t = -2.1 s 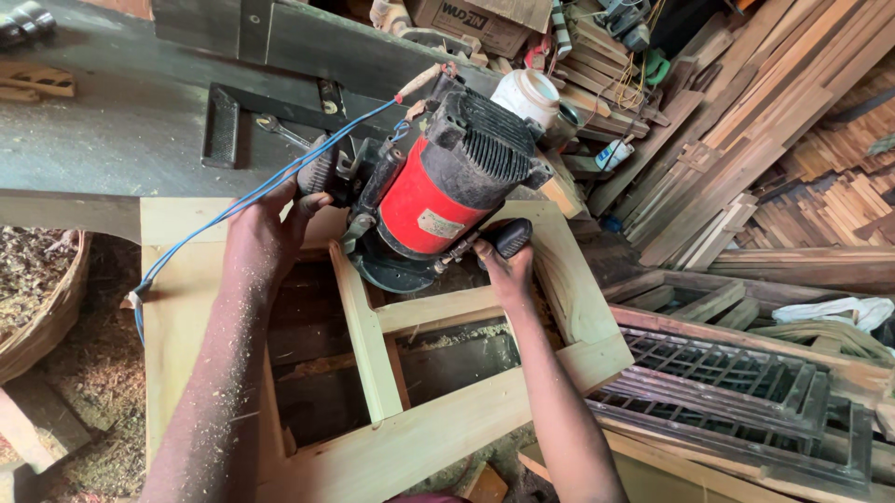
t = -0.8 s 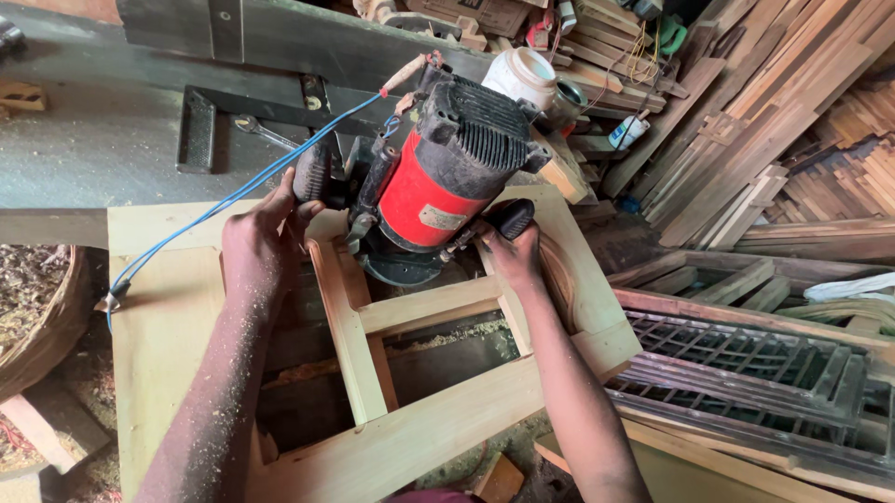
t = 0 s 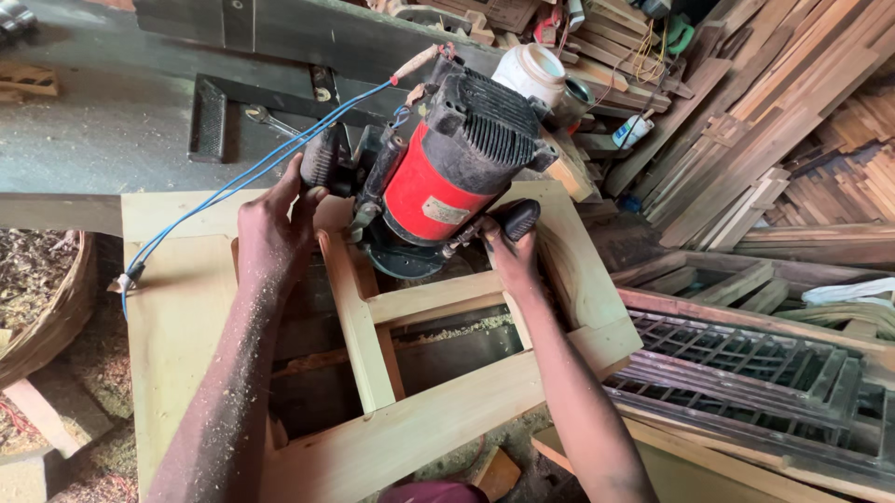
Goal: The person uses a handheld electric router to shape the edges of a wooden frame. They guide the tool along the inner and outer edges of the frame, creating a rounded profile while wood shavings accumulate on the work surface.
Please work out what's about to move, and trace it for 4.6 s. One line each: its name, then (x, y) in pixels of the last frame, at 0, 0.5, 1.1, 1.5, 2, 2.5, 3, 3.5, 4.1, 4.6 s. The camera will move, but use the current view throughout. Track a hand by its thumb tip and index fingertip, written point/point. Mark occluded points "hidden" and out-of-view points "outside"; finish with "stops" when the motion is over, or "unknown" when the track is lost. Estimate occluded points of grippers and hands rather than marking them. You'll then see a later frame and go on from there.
red and black electric router: (443, 170) (431, 170) (421, 168) (413, 167) (406, 164) (420, 167) (427, 165) (439, 163) (450, 160) (454, 161)
left hand: (323, 191)/(300, 151) (308, 188)/(298, 145) (302, 186)/(280, 141) (293, 182)/(258, 135) (287, 168)/(269, 151) (297, 176)/(273, 140) (305, 185)/(278, 145) (321, 190)/(287, 148) (329, 194)/(303, 156) (330, 194)/(307, 161)
right hand: (486, 224)/(491, 217) (477, 227)/(484, 223) (469, 229)/(472, 227) (461, 232)/(464, 233) (454, 236)/(460, 231) (456, 238)/(469, 223) (462, 232)/(482, 209) (469, 222)/(494, 197) (482, 218)/(506, 187) (484, 214)/(506, 188)

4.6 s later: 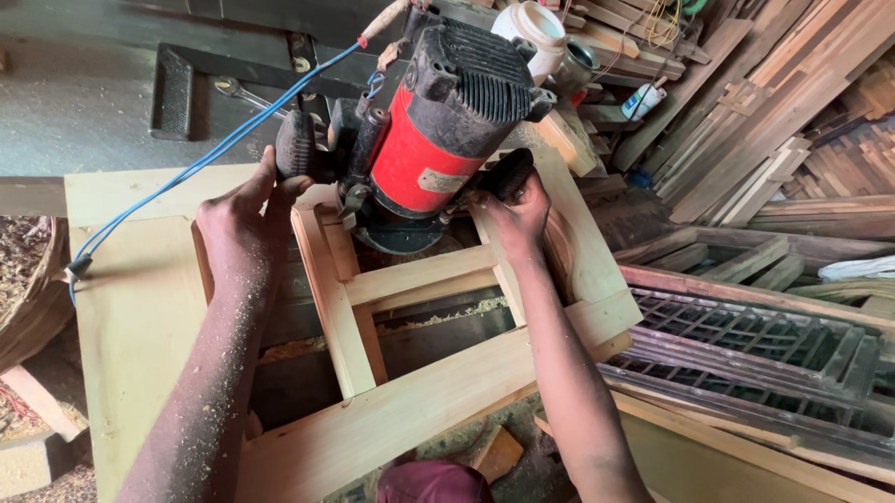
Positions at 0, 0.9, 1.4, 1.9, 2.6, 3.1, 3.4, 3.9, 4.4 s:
left hand: (300, 180)/(272, 145) (311, 177)/(285, 146) (314, 184)/(286, 150) (318, 179)/(288, 145) (326, 178)/(298, 161) (321, 181)/(306, 154) (320, 182)/(303, 157) (309, 181)/(287, 152) (293, 178)/(276, 138)
right hand: (475, 194)/(499, 165) (479, 192)/(503, 166) (476, 193)/(497, 171) (477, 194)/(501, 169) (487, 192)/(503, 171) (488, 190)/(509, 164) (488, 189)/(505, 165) (485, 193)/(495, 175) (479, 197)/(488, 181)

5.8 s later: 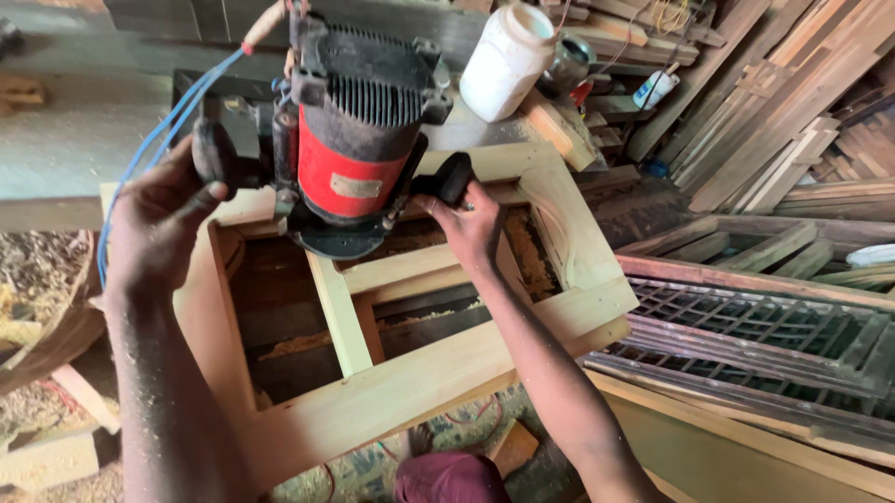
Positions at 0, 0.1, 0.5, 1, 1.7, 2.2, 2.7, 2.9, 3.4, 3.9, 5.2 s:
red and black electric router: (357, 138) (354, 135) (351, 137) (354, 132) (379, 131) (399, 125) (411, 127) (419, 130) (426, 130) (439, 128) (452, 130)
left hand: (224, 190)/(206, 134) (222, 186)/(206, 132) (222, 187)/(206, 138) (228, 191)/(207, 131) (258, 190)/(228, 132) (273, 181)/(237, 147) (285, 185)/(255, 146) (291, 185)/(263, 151) (298, 184)/(277, 160) (311, 187)/(291, 168) (325, 188)/(306, 161)
right hand: (422, 196)/(436, 182) (421, 195)/(436, 179) (418, 195)/(434, 181) (420, 191)/(435, 175) (435, 182)/(452, 163) (451, 180)/(467, 156) (464, 176)/(480, 151) (470, 175)/(483, 150) (479, 175)/(489, 149) (493, 174)/(502, 146) (500, 178)/(514, 145)

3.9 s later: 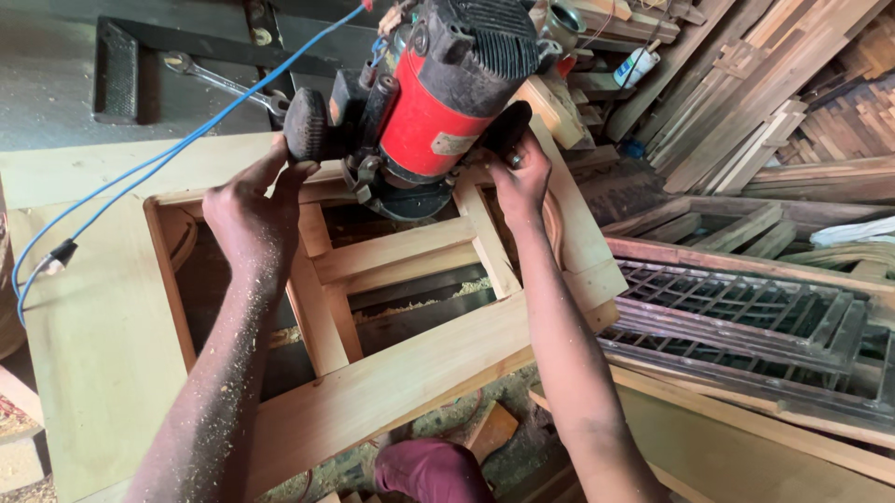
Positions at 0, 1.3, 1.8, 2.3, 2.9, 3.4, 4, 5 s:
red and black electric router: (442, 105) (455, 107) (458, 106) (460, 105) (458, 106) (465, 106) stops
left hand: (306, 162)/(285, 141) (322, 164)/(301, 134) (326, 162)/(306, 135) (327, 160)/(310, 133) (328, 162)/(310, 138) (335, 159)/(321, 134) (343, 162)/(329, 135) (347, 155)/(332, 130)
right hand: (489, 156)/(500, 126) (496, 160)/(511, 126) (497, 159)/(521, 120) (498, 160)/(520, 122) (494, 157)/(521, 118) (498, 159)/(528, 120) (500, 158)/(531, 121) (501, 158)/(538, 124)

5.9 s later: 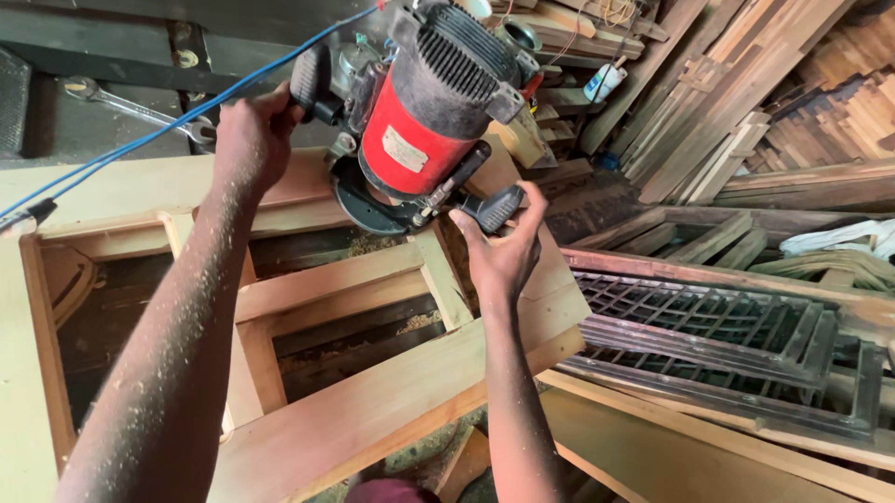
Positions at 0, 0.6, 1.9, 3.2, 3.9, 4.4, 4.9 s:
red and black electric router: (424, 116) (421, 125) (410, 123) (391, 125) (412, 122) stops
left hand: (298, 108)/(295, 84) (291, 154)/(275, 123) (282, 167)/(254, 114) (259, 158)/(226, 109) (290, 163)/(266, 108) (274, 157)/(267, 107) (278, 156)/(269, 110)
right hand: (453, 215)/(519, 187) (459, 201)/(505, 155) (452, 182)/(494, 127) (441, 183)/(482, 128) (460, 173)/(487, 130) (451, 189)/(482, 154) (455, 192)/(486, 160)

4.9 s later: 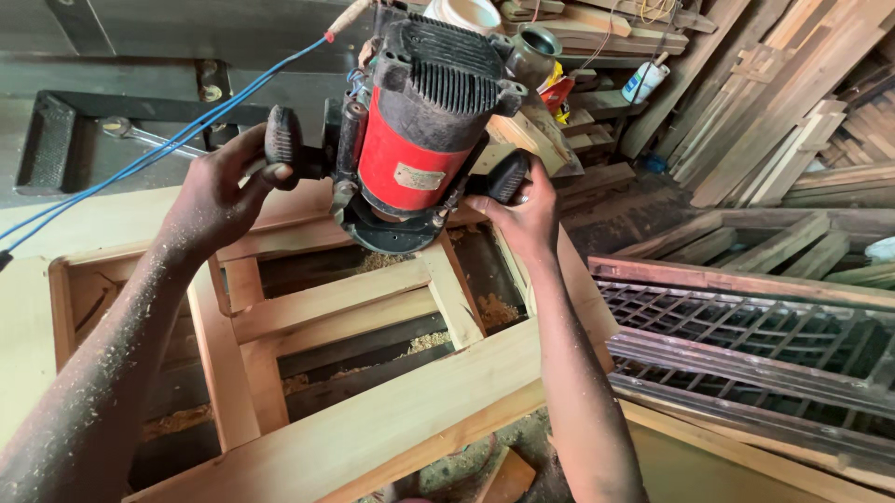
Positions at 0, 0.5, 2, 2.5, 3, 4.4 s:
red and black electric router: (418, 131) (402, 131) (320, 144) (330, 141) (355, 144) (436, 134)
left hand: (285, 170)/(277, 124) (252, 177)/(247, 128) (145, 215)/(145, 164) (154, 214)/(149, 171) (194, 220)/(179, 168) (309, 195)/(290, 145)
right hand: (471, 198)/(503, 163) (458, 198)/(493, 165) (401, 213)/(434, 174) (410, 210)/(438, 172) (427, 203)/(454, 165) (486, 185)/(501, 150)

